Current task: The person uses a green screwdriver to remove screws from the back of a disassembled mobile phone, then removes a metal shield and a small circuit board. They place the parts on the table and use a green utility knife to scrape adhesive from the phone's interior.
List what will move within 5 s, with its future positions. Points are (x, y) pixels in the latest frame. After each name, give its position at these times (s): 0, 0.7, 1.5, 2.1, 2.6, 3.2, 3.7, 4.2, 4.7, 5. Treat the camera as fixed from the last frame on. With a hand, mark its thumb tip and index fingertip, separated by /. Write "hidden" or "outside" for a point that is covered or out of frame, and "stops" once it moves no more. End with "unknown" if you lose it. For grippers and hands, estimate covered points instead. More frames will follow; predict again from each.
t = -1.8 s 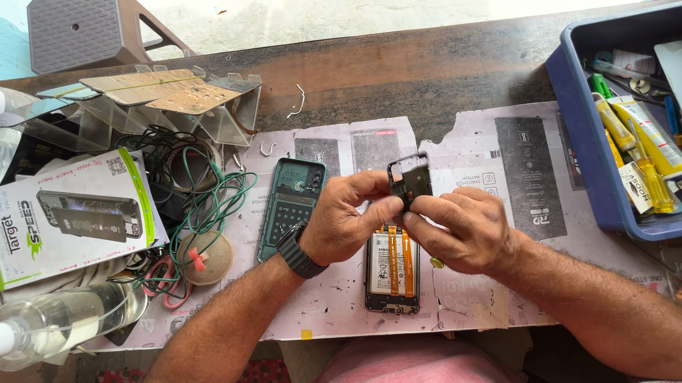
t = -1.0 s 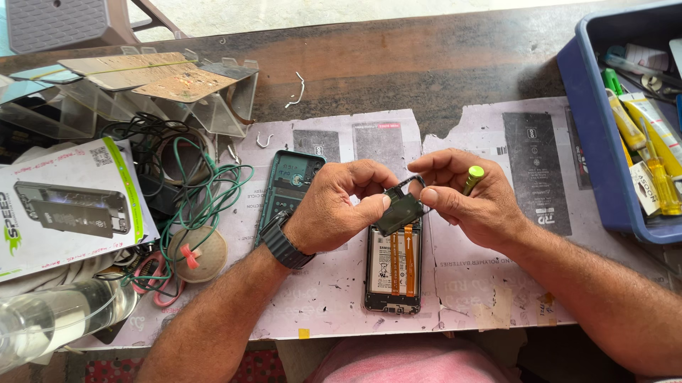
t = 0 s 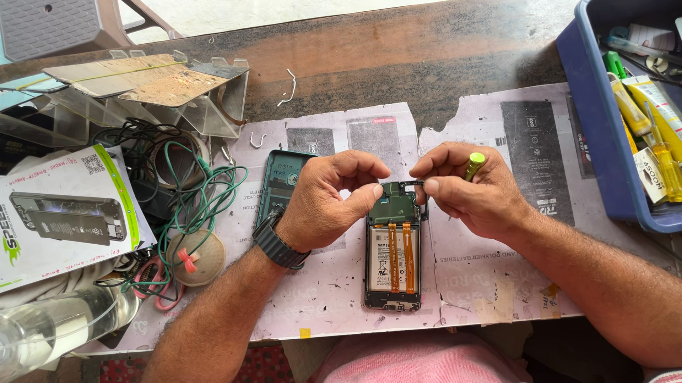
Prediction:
black motherboard shield cover: (396, 202) (407, 165) hidden hidden hidden (439, 158) stops
green screwdriver: (471, 172) (498, 150) (402, 205) (350, 223) (361, 215) (226, 322) (347, 298) (394, 246) (397, 226) (431, 228)
left hand: (377, 191)/(385, 176) (375, 177)/(378, 152) (299, 151)/(285, 128) (262, 136)/(236, 119) (271, 127)/(251, 113) (258, 137)/(238, 129) (350, 213)/(359, 198) (360, 322)/(349, 278) (370, 320)/(349, 284) (380, 284)/(348, 238)
right hand: (431, 185)/(417, 173) (446, 158)/(439, 147) (406, 164)/(407, 159) (416, 167)/(427, 168) (412, 171)/(428, 159) (311, 227)/(318, 221) (410, 228)/(415, 203) (409, 225)/(401, 198) (403, 220)/(414, 198) (415, 214)/(411, 194)

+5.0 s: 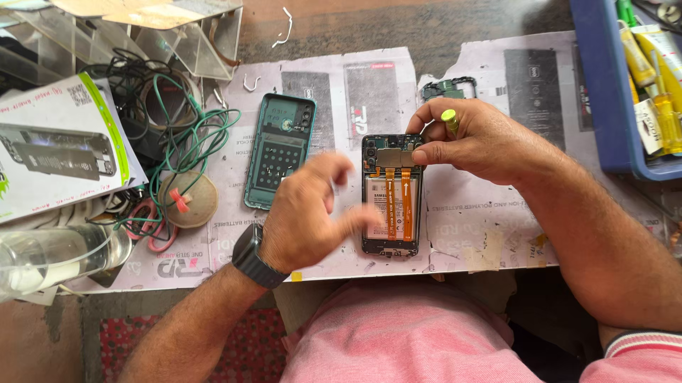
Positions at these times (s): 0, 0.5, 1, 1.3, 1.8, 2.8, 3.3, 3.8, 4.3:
black motherboard shield cover: (448, 89) (448, 89) (448, 89) (448, 89) (448, 89) (407, 147) (395, 154) (392, 153) (395, 159)
opened phone with exposed battery: (391, 195) (405, 175) (402, 175) (397, 184) (402, 201) (402, 211) stops
green screwdriver: (451, 124) (486, 96) (508, 78) (493, 141) (495, 191) stops
left hand: (380, 222)/(347, 178) (395, 168)/(400, 139) (392, 170)/(390, 144) (388, 176)/(375, 128) (392, 192)/(374, 129) (368, 136)/(374, 132) (373, 150)/(377, 141) (369, 148)/(373, 137) (374, 153)/(377, 145)
right hand: (417, 156)/(413, 137) (436, 129)/(429, 112) (496, 64)/(481, 74) (458, 147)/(465, 123) (464, 111)/(464, 68) (429, 142)/(420, 137) (432, 136)/(410, 132) (426, 147)/(415, 151) (424, 140)/(421, 158)

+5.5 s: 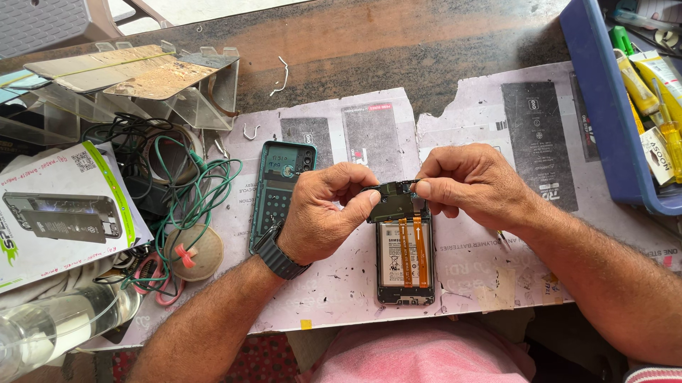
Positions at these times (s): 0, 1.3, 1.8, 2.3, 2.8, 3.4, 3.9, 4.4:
black motherboard shield cover: (395, 201) (396, 189) (387, 181) (384, 188) (386, 191) (393, 188) (387, 179) (387, 181)
left hand: (375, 198)/(377, 190) (373, 201)/(380, 170) (370, 195)/(369, 161) (374, 204)/(377, 164) (378, 224)/(381, 167) (384, 222)/(389, 190) (382, 215)/(380, 190) (381, 216)/(382, 194)
right hand: (421, 187)/(421, 196) (414, 198)/(413, 194) (413, 212)/(408, 158) (411, 219)/(406, 171) (411, 218)/(409, 178) (423, 216)/(418, 173) (426, 202)/(415, 150) (423, 199)/(414, 152)

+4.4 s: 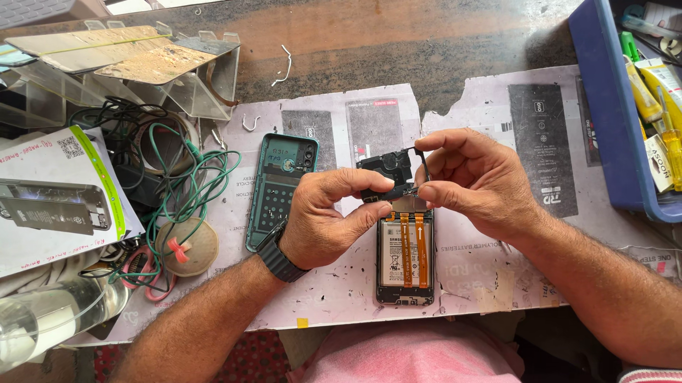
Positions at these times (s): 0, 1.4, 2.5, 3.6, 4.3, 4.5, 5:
black motherboard shield cover: (391, 174) (391, 176) (391, 178) (395, 205) (394, 208) stops
left hand: (385, 211)/(387, 188) (385, 215)/(386, 195) (386, 216)/(387, 196) (394, 220)/(386, 198) (388, 207)/(392, 202) stops
right hand: (428, 194)/(420, 146) (426, 195)/(421, 151) (421, 199)/(419, 153) (423, 205)/(419, 190) (426, 202)/(416, 189) (424, 205)/(416, 194) (425, 204)/(414, 197)

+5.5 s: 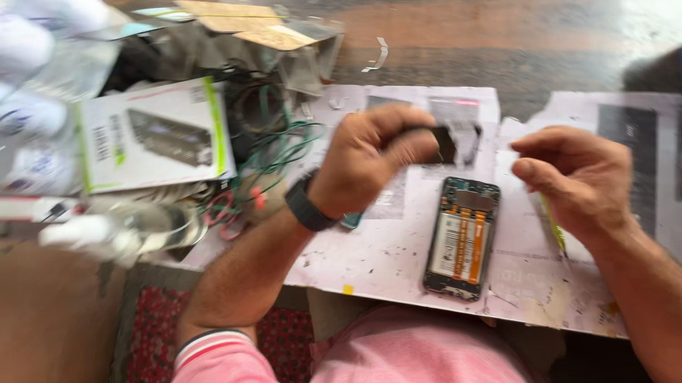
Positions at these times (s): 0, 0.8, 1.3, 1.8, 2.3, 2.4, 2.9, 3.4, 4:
black motherboard shield cover: (441, 145) (356, 151) (347, 147) stops
opened phone with exposed battery: (461, 238) (461, 238) (461, 238) (461, 238) (453, 230) (453, 230) (478, 178) (475, 188) (476, 184)
teal phone back cover: (352, 220) (353, 174) (342, 161) stops
left hand: (426, 145)/(432, 132) (336, 134)/(329, 138) (344, 146)/(327, 147) (404, 239)/(393, 183) (437, 299)/(420, 251) (435, 296)/(417, 250) (427, 213)/(394, 167) (476, 192)/(486, 171) (467, 192)/(484, 166)
right hand: (518, 166)/(518, 148) (473, 186)/(482, 174) (474, 183)/(483, 171) (487, 204)/(483, 185) (470, 199)/(480, 182) (465, 197)/(483, 181) (520, 138)/(528, 127) (515, 140)/(509, 131) (541, 181)/(535, 163)

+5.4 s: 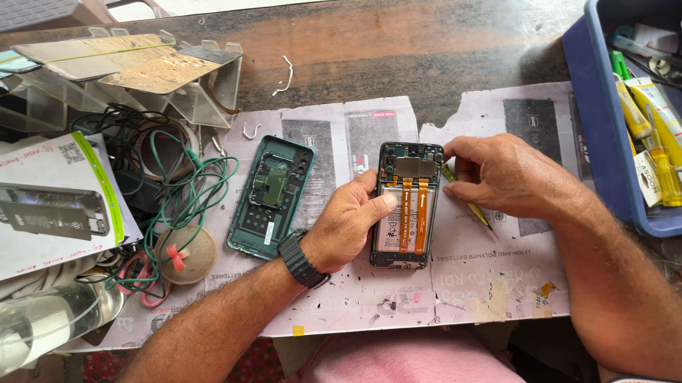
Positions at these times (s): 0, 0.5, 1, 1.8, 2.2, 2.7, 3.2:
opened phone with exposed battery: (406, 205) (408, 204) (408, 203) (410, 204) (410, 203) (410, 202) (417, 197)
left hand: (393, 199)/(410, 184) (397, 207)/(409, 183) (397, 205)/(408, 182) (399, 207)/(409, 182) (398, 205)/(410, 182) (396, 203)/(410, 178) (403, 191)/(416, 165)
right hand: (444, 189)/(445, 162) (450, 183)/(445, 152) (449, 183)/(443, 156) (450, 182)/(447, 159) (449, 182)/(448, 159) (447, 180)/(451, 164) (451, 161)/(459, 153)

